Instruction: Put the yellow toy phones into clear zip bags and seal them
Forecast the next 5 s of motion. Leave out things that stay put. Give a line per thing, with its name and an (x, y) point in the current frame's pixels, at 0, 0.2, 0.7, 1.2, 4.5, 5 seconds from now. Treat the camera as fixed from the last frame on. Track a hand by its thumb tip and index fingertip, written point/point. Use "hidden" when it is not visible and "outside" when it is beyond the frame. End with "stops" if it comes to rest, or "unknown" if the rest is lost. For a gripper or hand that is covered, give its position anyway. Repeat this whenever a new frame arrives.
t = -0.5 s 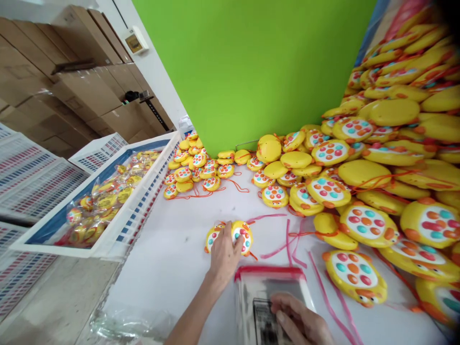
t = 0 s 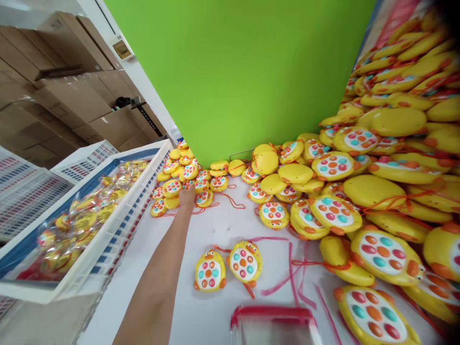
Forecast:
yellow duck toy phone: (188, 186) (190, 183) (249, 281) outside (182, 253) (182, 253)
yellow duck toy phone: (218, 183) (218, 183) (218, 183) (218, 183) hidden (213, 204)
yellow duck toy phone: (236, 167) (236, 167) (236, 167) (236, 167) (237, 176) (229, 201)
left hand: (196, 182)/(193, 182) (195, 176)/(193, 177) (241, 290)/(239, 273) outside (242, 179)/(239, 173) (213, 210)/(209, 203)

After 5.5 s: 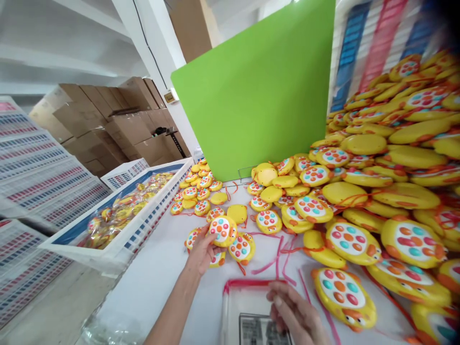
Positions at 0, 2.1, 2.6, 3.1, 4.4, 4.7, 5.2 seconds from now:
yellow duck toy phone: (254, 188) (253, 184) (250, 183) (234, 198) (267, 270) (260, 276) (262, 274)
left hand: (220, 233)/(216, 223) (254, 185)/(251, 186) (250, 180)/(246, 180) (228, 195)/(223, 188) (243, 260)/(239, 256) (253, 262)/(251, 252) (256, 273)/(252, 255)

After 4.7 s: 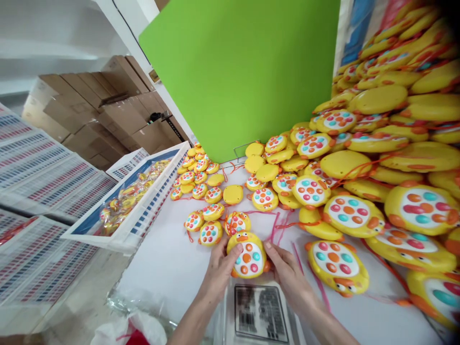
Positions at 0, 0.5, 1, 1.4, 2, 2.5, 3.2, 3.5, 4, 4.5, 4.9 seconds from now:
yellow duck toy phone: (247, 255) (249, 253) (214, 231) (182, 214) (194, 205) stops
yellow duck toy phone: (264, 198) (264, 198) (264, 198) (264, 198) (264, 198) (265, 198) (252, 220) (257, 249) (255, 260) (234, 245) (213, 222)
left hand: (243, 241)/(242, 231) (244, 251)/(243, 234) (216, 235)/(209, 225) (181, 211)/(181, 212) (188, 202)/(183, 202) (260, 190)/(256, 194) (246, 217)/(245, 214) (257, 257)/(250, 237) (253, 259)/(253, 243) (227, 238)/(225, 232) (206, 215)/(205, 218)
right hand: (264, 242)/(255, 251) (258, 248)/(254, 246) (254, 252)/(250, 247) (247, 260)/(245, 259) (245, 265)/(241, 265) (243, 268)/(239, 267) (277, 237)/(274, 228) (263, 243)/(260, 236) (257, 253)/(256, 247) (256, 250)/(253, 242) (253, 252)/(250, 253)

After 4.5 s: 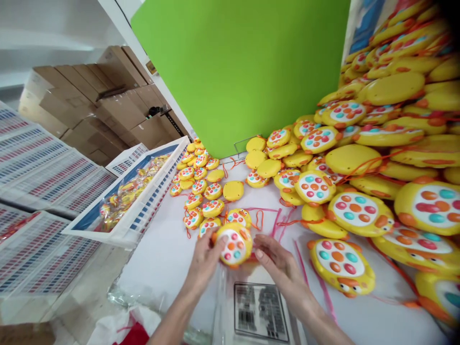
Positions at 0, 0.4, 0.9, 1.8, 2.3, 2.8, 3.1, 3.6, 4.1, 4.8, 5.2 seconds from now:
yellow duck toy phone: (234, 244) (211, 220) (202, 199) (260, 242) (223, 223) (205, 207) (198, 201) stops
yellow duck toy phone: (269, 168) (269, 168) (269, 168) (269, 168) (269, 168) (269, 168) (269, 168) (271, 164) (246, 207) (260, 233) (254, 237)
left hand: (227, 236)/(225, 229) (206, 212)/(204, 215) (198, 196)/(197, 196) (253, 241)/(244, 223) (227, 218)/(218, 212) unknown
right hand: (257, 250)/(253, 240) (254, 251)/(250, 252) (247, 261)/(245, 260) (270, 241)/(265, 239) (258, 250)/(252, 243) (248, 259)/(244, 260) (246, 262)/(241, 262) (249, 260)/(243, 259) (277, 233)/(269, 232) (272, 236)/(266, 230) (266, 243)/(261, 235)

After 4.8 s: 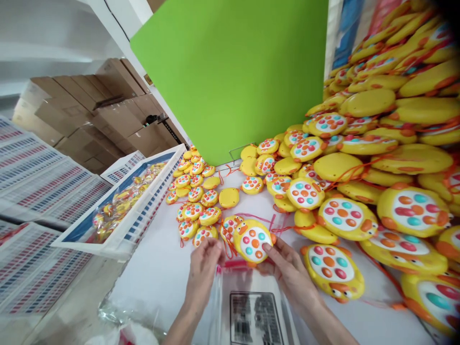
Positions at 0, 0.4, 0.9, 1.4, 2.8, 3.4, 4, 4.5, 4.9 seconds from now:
yellow duck toy phone: (253, 241) (247, 245) (247, 255) (242, 255) hidden (196, 198) stops
yellow duck toy phone: (252, 185) (252, 185) (252, 185) (252, 185) (252, 185) (254, 184) (253, 187) (242, 189) (251, 231)
left hand: (225, 242)/(226, 247) (248, 251)/(237, 230) (248, 258)/(240, 237) (246, 261)/(232, 233) unknown
right hand: (265, 243)/(260, 237) (259, 250)/(255, 242) (260, 247)/(251, 242) (257, 249)/(250, 244) (251, 253)/(247, 256) (253, 251)/(249, 255) (252, 251)/(249, 255) (257, 248)/(254, 249) (270, 240)/(266, 236)

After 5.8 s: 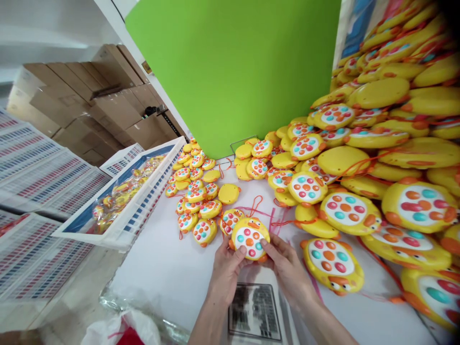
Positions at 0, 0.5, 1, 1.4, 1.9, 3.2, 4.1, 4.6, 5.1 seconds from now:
yellow duck toy phone: (250, 239) (249, 242) (247, 244) (242, 249) (246, 248) (169, 220) stops
yellow duck toy phone: hidden hidden hidden hidden hidden hidden (245, 167) (241, 219) (252, 235)
left hand: (248, 245)/(243, 230) (249, 247)/(243, 230) (248, 251)/(241, 233) (239, 237)/(239, 231) (236, 240)/(240, 229) (162, 210)/(157, 211) (245, 163)/(242, 163) (243, 205)/(242, 202) (226, 220)/(227, 227)
right hand: (262, 239)/(256, 233) (261, 242)/(256, 233) (259, 242)/(253, 234) (257, 243)/(249, 240) (256, 244)/(251, 241) (251, 248)/(246, 248) (250, 247)/(245, 248) (274, 231)/(263, 228) (264, 237)/(260, 229)

